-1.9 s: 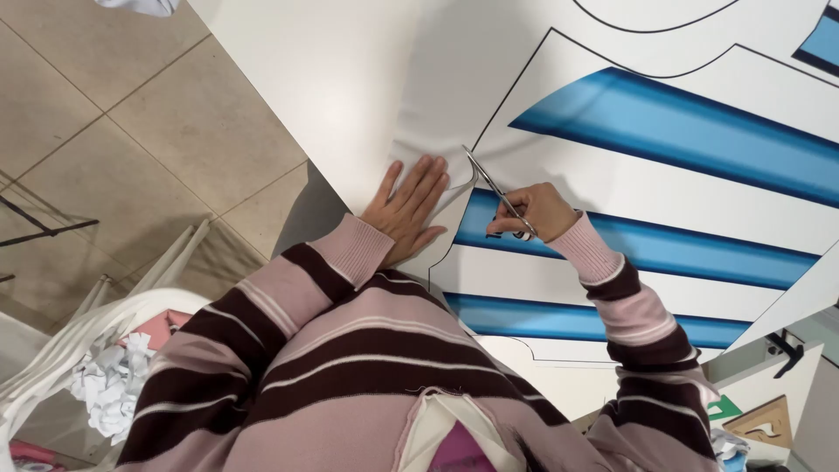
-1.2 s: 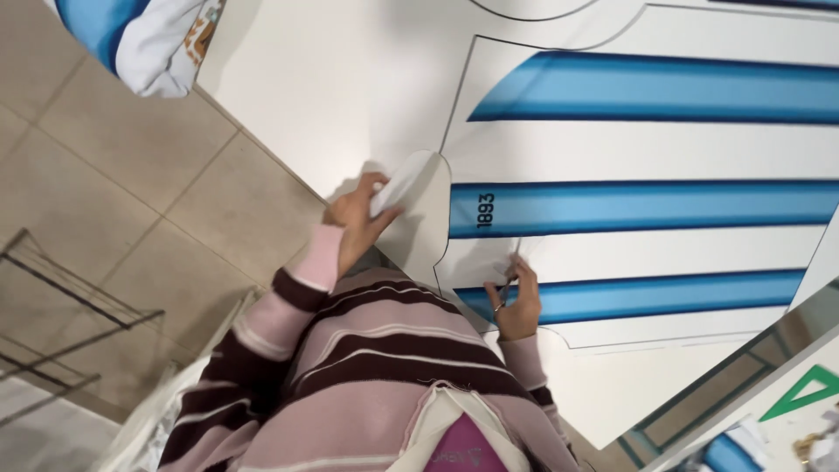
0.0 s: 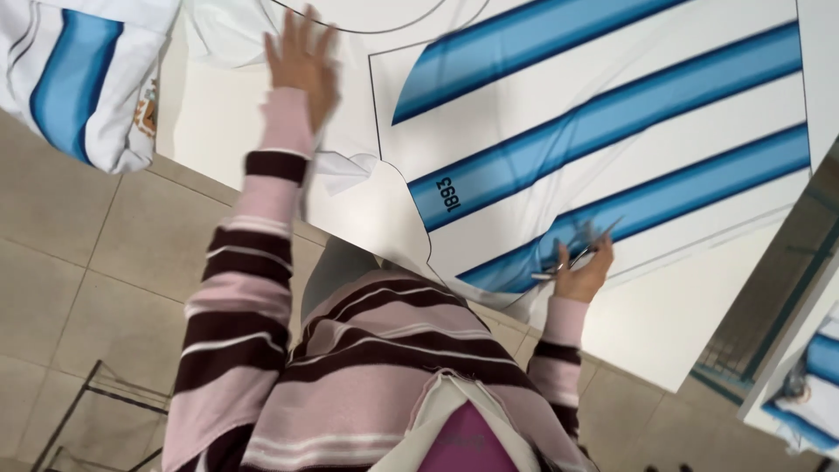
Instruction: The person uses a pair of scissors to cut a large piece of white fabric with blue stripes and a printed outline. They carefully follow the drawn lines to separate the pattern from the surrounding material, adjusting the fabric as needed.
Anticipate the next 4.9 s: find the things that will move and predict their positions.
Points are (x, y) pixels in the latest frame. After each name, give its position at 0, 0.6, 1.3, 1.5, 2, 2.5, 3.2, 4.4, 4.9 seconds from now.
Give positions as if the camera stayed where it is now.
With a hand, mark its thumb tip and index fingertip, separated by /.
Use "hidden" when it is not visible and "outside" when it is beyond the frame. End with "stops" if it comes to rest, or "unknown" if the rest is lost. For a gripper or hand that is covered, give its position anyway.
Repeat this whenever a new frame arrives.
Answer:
metal scissors: (577, 254) (555, 246) (433, 205) (436, 207) (435, 202) (435, 203) (431, 190) (433, 180) (432, 180)
large white fabric with blue stripes and printed outlines: (551, 118) (538, 132) (521, 122) stops
left hand: (329, 67)/(330, 21) (375, 152)/(378, 110) (395, 186)/(391, 142) (396, 182)/(392, 139) (397, 183)/(392, 139) (397, 182)/(391, 138) (396, 185)/(390, 141) stops
right hand: (559, 245)/(604, 233) (542, 241)/(560, 228) (422, 219)/(421, 224) (425, 225)/(427, 228) (422, 219)/(428, 224) (419, 222)/(428, 228) (417, 208)/(420, 216) (417, 198)/(425, 211) (415, 200)/(426, 212)

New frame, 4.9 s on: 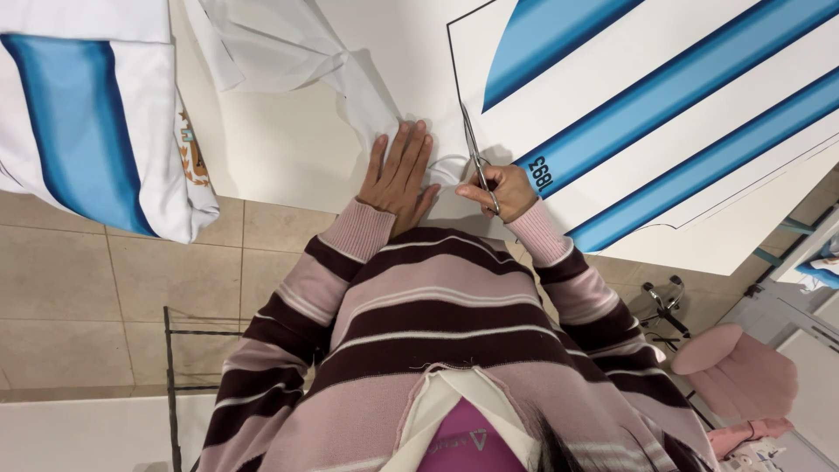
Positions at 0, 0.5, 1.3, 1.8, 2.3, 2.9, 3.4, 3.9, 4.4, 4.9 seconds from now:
metal scissors: (477, 160) (476, 147) (475, 141) (473, 122) (476, 125) (473, 106) (476, 105) (474, 90) (477, 84) (530, 135)
large white fabric with blue stripes and printed outlines: (590, 87) (594, 92) (584, 89) (587, 96) (586, 95) (591, 96) (588, 95) (592, 95) (596, 93) (599, 61)
left hand: (435, 186)/(424, 136) (434, 187)/(426, 136) (436, 186)/(427, 134) (436, 185)/(429, 136) (437, 185)/(432, 136) (438, 187)/(432, 140) (439, 188)/(433, 139) (440, 190)/(434, 142) (442, 188)/(438, 140) (358, 89)/(363, 70)
right hand: (457, 190)/(472, 197) (459, 174)/(462, 181) (457, 171)/(468, 181) (453, 150)/(460, 161) (455, 156)/(469, 166) (451, 133)/(462, 145) (454, 139)/(471, 151) (453, 119)/(461, 130) (454, 112)/(467, 123) (499, 155)/(512, 136)

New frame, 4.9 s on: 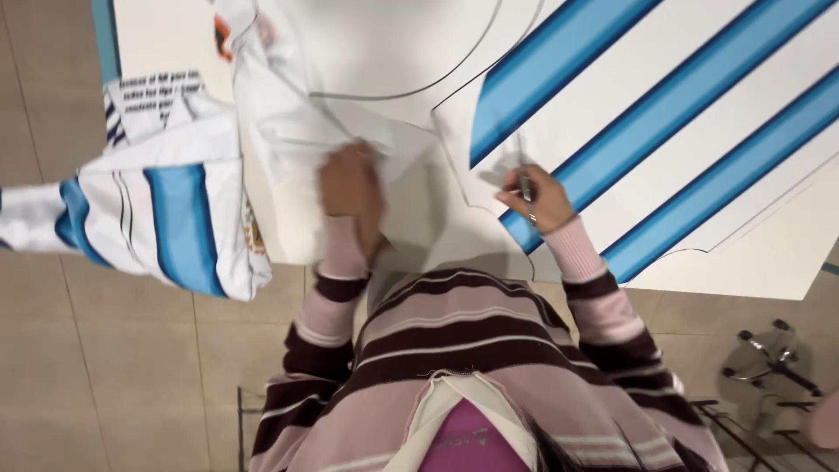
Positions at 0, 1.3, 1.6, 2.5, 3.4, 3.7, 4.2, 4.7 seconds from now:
metal scissors: (524, 177) outside outside (625, 206) (617, 217) (500, 269) (451, 280) (443, 275)
large white fabric with blue stripes and printed outlines: (557, 105) outside outside (511, 73) (493, 143) (483, 162) (441, 175) (441, 181)
left hand: (366, 165)/(368, 150) outside outside (378, 159)/(361, 122) (415, 230)/(415, 195) (430, 232)/(436, 206) (433, 241)/(439, 204) (432, 242)/(434, 202)
right hand: (500, 198)/(510, 180) outside outside (606, 209)/(642, 201) (593, 231)/(628, 214) (486, 277)/(492, 258) (441, 294)/(440, 292) (426, 284)/(436, 288)

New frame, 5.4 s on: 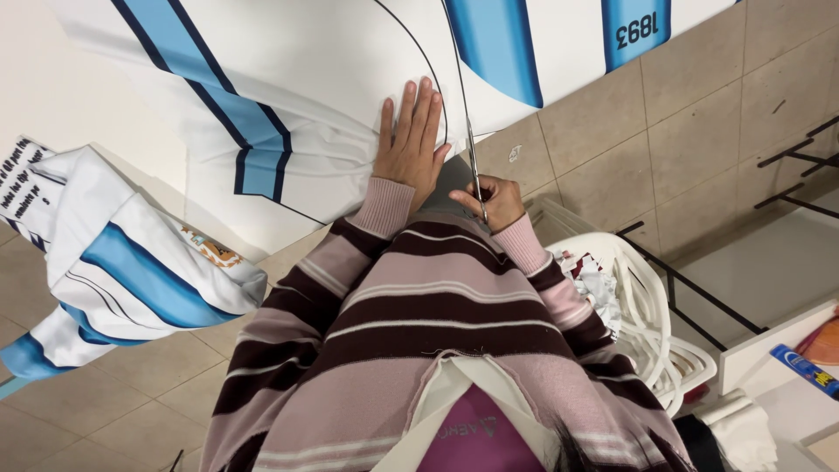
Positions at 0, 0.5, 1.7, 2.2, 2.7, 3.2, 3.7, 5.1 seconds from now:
metal scissors: (475, 170) (476, 167) (477, 140) (482, 139) (481, 122) (486, 120) (474, 104) (484, 65)
large white fabric with blue stripes and printed outlines: (433, 63) (431, 64) (428, 67) (427, 66) (428, 66) (426, 63) (420, 42) (426, 2)
left hand: (449, 147)/(434, 93) (450, 148)/(434, 94) (447, 154)/(432, 98) (447, 153)/(432, 97) (448, 151)/(432, 97) (448, 148)/(431, 94) (400, 77)/(372, 25) (398, 65)/(365, 16)
right hand: (453, 195)/(471, 203) (455, 192)/(468, 199) (460, 165)/(471, 178) (463, 166)/(475, 176) (463, 145)/(474, 161) (467, 145)/(484, 158) (457, 125)/(470, 141) (467, 99)/(481, 109)

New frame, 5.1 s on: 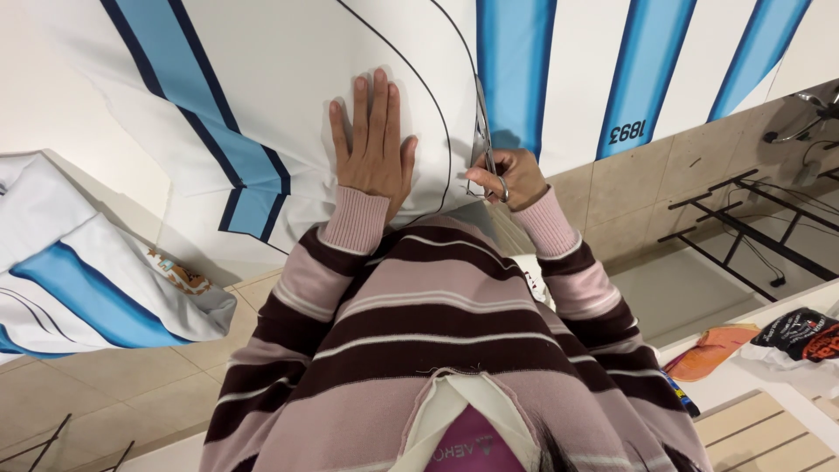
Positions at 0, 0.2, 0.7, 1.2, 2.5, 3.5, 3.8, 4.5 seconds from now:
metal scissors: (488, 142) (490, 141) (492, 123) (500, 126) (513, 100) (513, 79) (510, 75) (511, 62)
large white fabric with blue stripes and printed outlines: (452, 85) (453, 83) (461, 75) (465, 69) (473, 43) (483, 41) (485, 39) (492, 35)
left hand: (411, 135)/(388, 84) (411, 135)/(388, 84) (415, 143)/(392, 89) (413, 142)/(390, 88) (408, 141)/(390, 88) (413, 146)/(399, 93) stops
right hand: (467, 172)/(476, 180) (470, 174)/(480, 179) (474, 162)/(479, 167) (482, 164)/(499, 167) (499, 146)/(520, 141) (508, 135)/(527, 127) (508, 133)/(524, 125) (509, 121)/(531, 106)

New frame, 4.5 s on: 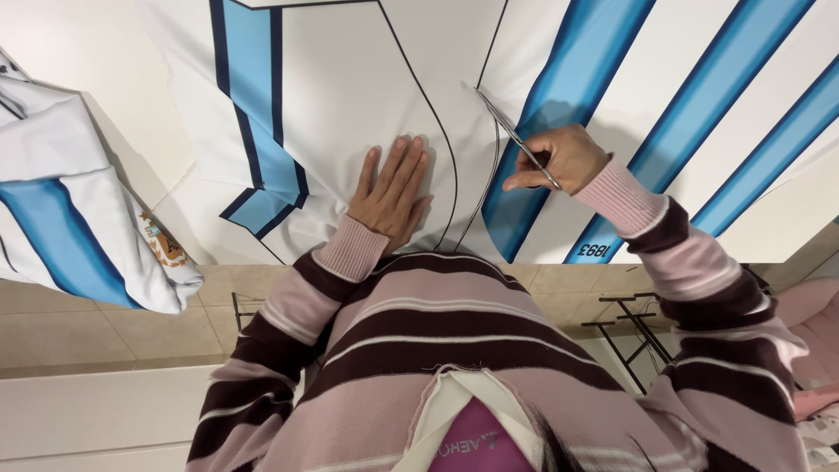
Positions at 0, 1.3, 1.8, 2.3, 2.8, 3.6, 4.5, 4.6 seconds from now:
metal scissors: (516, 139) (580, 163) (609, 204) (607, 181) (591, 257) (445, 228) (448, 219) (447, 219)
large white fabric with blue stripes and printed outlines: (505, 115) (538, 89) (500, 70) (509, 38) (490, 109) (463, 148) stops
left hand: (424, 198)/(421, 151) (382, 254)/(390, 231) (320, 224)/(328, 205) (264, 18)/outside (324, 193)/(290, 135) (398, 203)/(399, 159) stops
right hand: (509, 187)/(528, 178) (547, 204)/(564, 180) (571, 206)/(631, 186) (589, 182)/(631, 170) (568, 252)/(590, 246) (432, 248)/(436, 247) stops

